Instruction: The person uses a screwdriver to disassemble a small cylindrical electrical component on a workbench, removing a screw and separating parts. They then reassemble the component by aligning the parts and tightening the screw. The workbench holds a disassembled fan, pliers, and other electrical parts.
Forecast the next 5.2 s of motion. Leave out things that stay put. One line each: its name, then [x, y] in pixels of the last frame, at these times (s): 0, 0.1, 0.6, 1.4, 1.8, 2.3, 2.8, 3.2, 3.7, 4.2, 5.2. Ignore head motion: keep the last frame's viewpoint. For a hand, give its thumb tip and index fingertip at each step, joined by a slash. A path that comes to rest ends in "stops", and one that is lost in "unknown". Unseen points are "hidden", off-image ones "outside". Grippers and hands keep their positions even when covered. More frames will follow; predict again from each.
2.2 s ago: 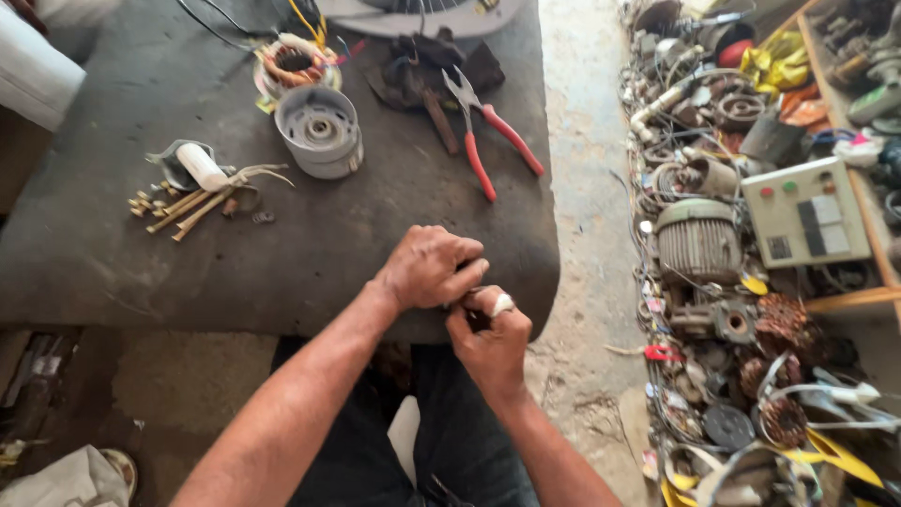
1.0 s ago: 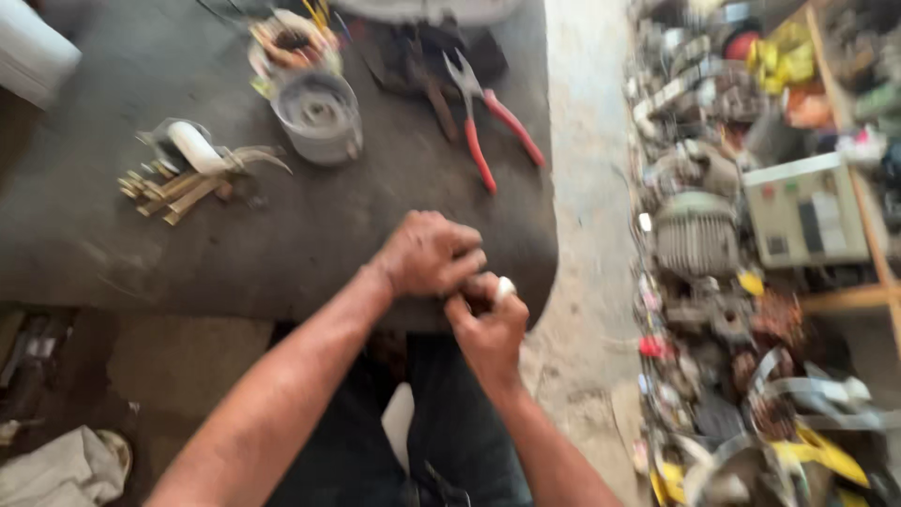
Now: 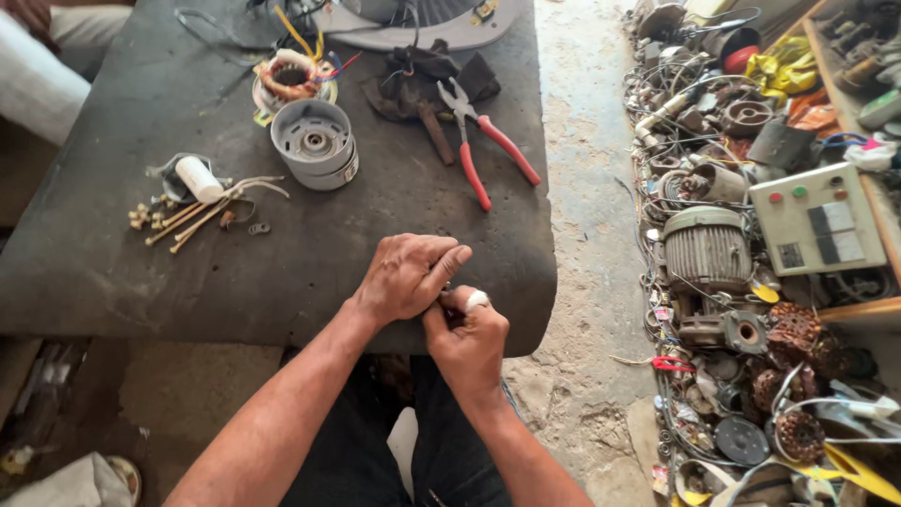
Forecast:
motor rotor with metal shaft: [446, 286] [440, 302] [445, 288] [445, 300] [444, 289] [443, 287] [440, 292] stops
small folded piece of sandpaper: [453, 315] [468, 330] [456, 321] [460, 334] [454, 318] [456, 316] [451, 317] [450, 339] [457, 341] [465, 335] [464, 327]
left hand: [466, 255]/[443, 265] [465, 258]/[444, 268] [462, 259]/[448, 266] [462, 261]/[450, 269] [462, 265]/[458, 265] [458, 267]/[453, 261] [449, 271]/[447, 263] [449, 269]/[444, 263] [455, 264]/[437, 270] stops

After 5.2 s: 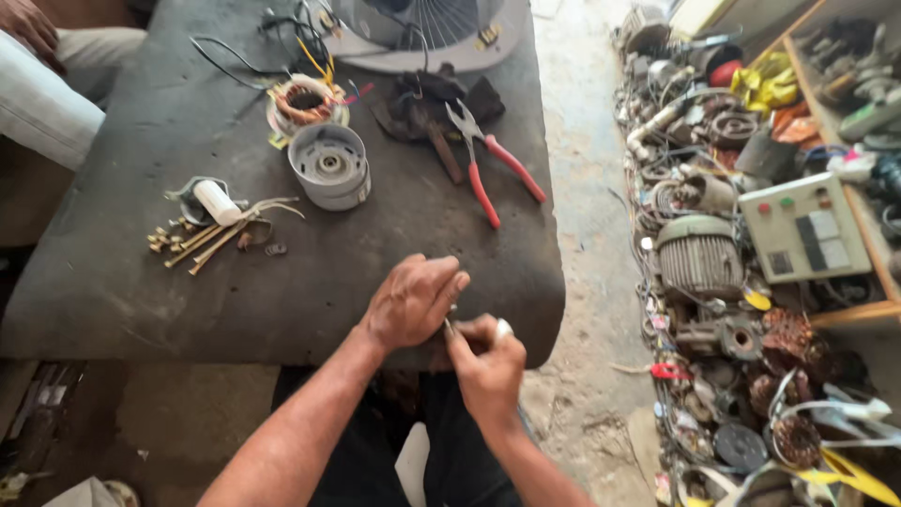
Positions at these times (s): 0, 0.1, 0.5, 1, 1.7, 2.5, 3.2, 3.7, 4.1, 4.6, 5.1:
small folded piece of sandpaper: [474, 344] [471, 327] [470, 341] [464, 341] [458, 332] [462, 332] [437, 345] [456, 330] [474, 350] stops

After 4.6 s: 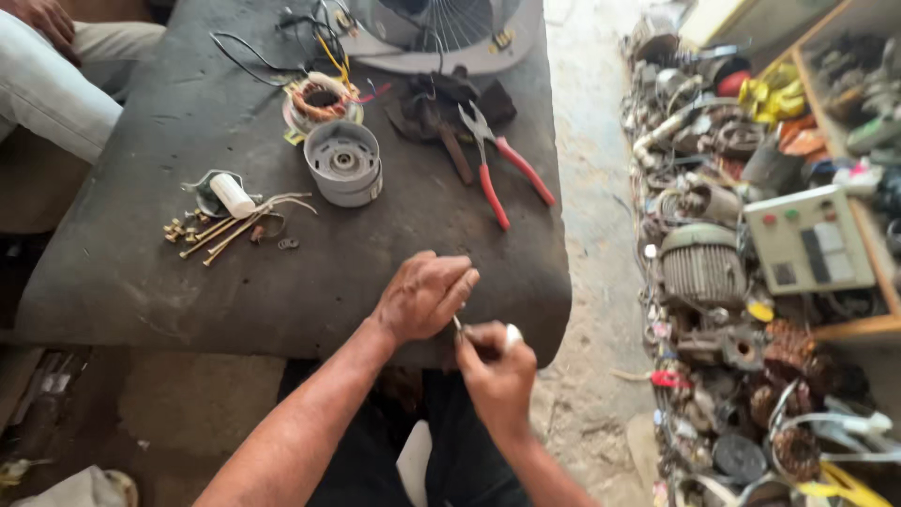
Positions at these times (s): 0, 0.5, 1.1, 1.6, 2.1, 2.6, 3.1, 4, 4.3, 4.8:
motor rotor with metal shaft: [458, 318] [457, 321] [454, 317] [440, 321] [442, 321] [443, 319] [443, 316] [438, 305] stops
small folded piece of sandpaper: [481, 351] [480, 353] [479, 367] [456, 359] [460, 359] [464, 353] [437, 360] [430, 337] [451, 333] [448, 340]
left hand: [470, 280]/[460, 285] [466, 288]/[470, 280] [466, 278]/[452, 285] [465, 279]/[439, 291] [459, 278]/[444, 286] [455, 280]/[445, 281] [445, 287]/[444, 281] [438, 287]/[455, 265] [442, 283]/[455, 263] [452, 278]/[454, 272]
right hand: [460, 328]/[464, 334] [460, 322]/[465, 333] [491, 356]/[493, 355] [439, 338]/[446, 338] [433, 331]/[439, 334] [436, 328]/[440, 337] [442, 325]/[441, 334] [444, 322]/[442, 334] [442, 324]/[440, 336] [434, 330]/[442, 334]

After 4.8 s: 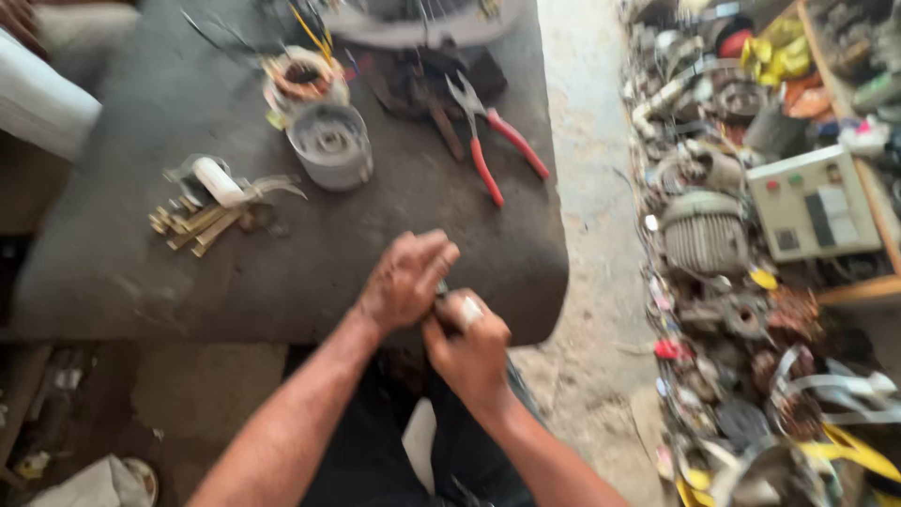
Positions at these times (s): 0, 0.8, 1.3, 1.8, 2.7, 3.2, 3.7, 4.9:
motor rotor with metal shaft: [441, 289] [439, 290] [443, 287] [441, 291] [435, 308] [438, 300] [425, 303] [434, 295]
small folded piece of sandpaper: [446, 320] [457, 313] [449, 314] [449, 316] [452, 361] [477, 360] [453, 344] [453, 321]
left hand: [449, 259]/[450, 252] [442, 261]/[437, 256] [448, 259]/[443, 257] [449, 260]/[442, 262] [449, 259]/[428, 281] [447, 253]/[425, 271] [427, 261]/[413, 277] [430, 233]/[417, 265]
right hand: [431, 311]/[440, 314] [445, 306]/[445, 314] [434, 308]/[442, 309] [434, 317]/[443, 318] [448, 363]/[448, 321] [458, 350]/[461, 321] [431, 329]/[442, 318] [451, 296]/[451, 301]

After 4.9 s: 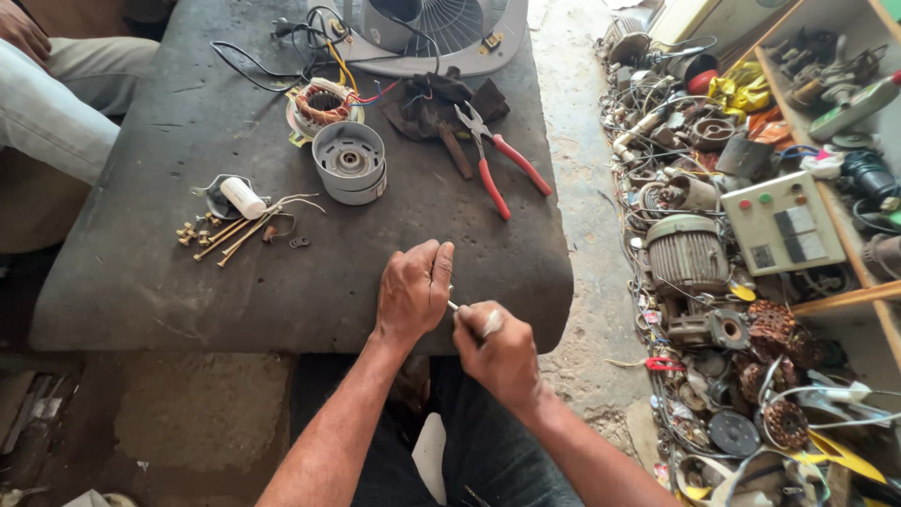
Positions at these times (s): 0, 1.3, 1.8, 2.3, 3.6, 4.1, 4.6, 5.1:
small folded piece of sandpaper: [469, 327] [470, 312] [467, 309] [474, 303] [479, 296] [472, 316] [478, 327] [473, 340]
left hand: [448, 243]/[435, 274] [444, 238]/[434, 262] [450, 229]/[440, 255] [466, 227]/[454, 256] [453, 226]/[444, 251] [445, 242]/[430, 271] [446, 250]/[431, 281] [462, 253]/[445, 278]
right hand: [466, 303]/[466, 308] [459, 303]/[460, 303] [449, 300]/[458, 294] [453, 296]/[462, 290] [458, 287]/[467, 285] [452, 305]/[461, 304] [458, 318]/[464, 310] [460, 325]/[463, 322]

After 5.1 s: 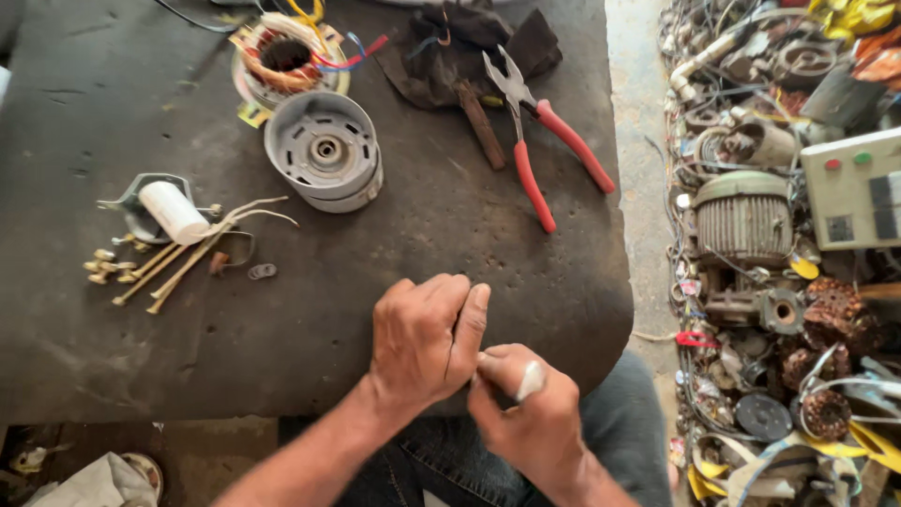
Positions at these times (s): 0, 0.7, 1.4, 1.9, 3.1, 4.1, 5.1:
motor rotor with metal shaft: hidden hidden hidden [470, 327] [472, 373] [473, 366] [472, 363]
small folded piece of sandpaper: [494, 390] [493, 369] [474, 355] [499, 358] [476, 402] [473, 388] [475, 380]
left hand: [487, 290]/[461, 321] [488, 253]/[456, 283] [491, 245]/[462, 275] [491, 248]/[462, 278] [491, 298]/[460, 322] [488, 291]/[460, 320] [487, 286]/[463, 319]
right hand: [479, 366]/[482, 364] [479, 344]/[484, 334] [482, 334]/[479, 329] [485, 338]/[487, 337] [490, 378]/[494, 378] [487, 371]/[490, 372] [488, 367]/[487, 372]

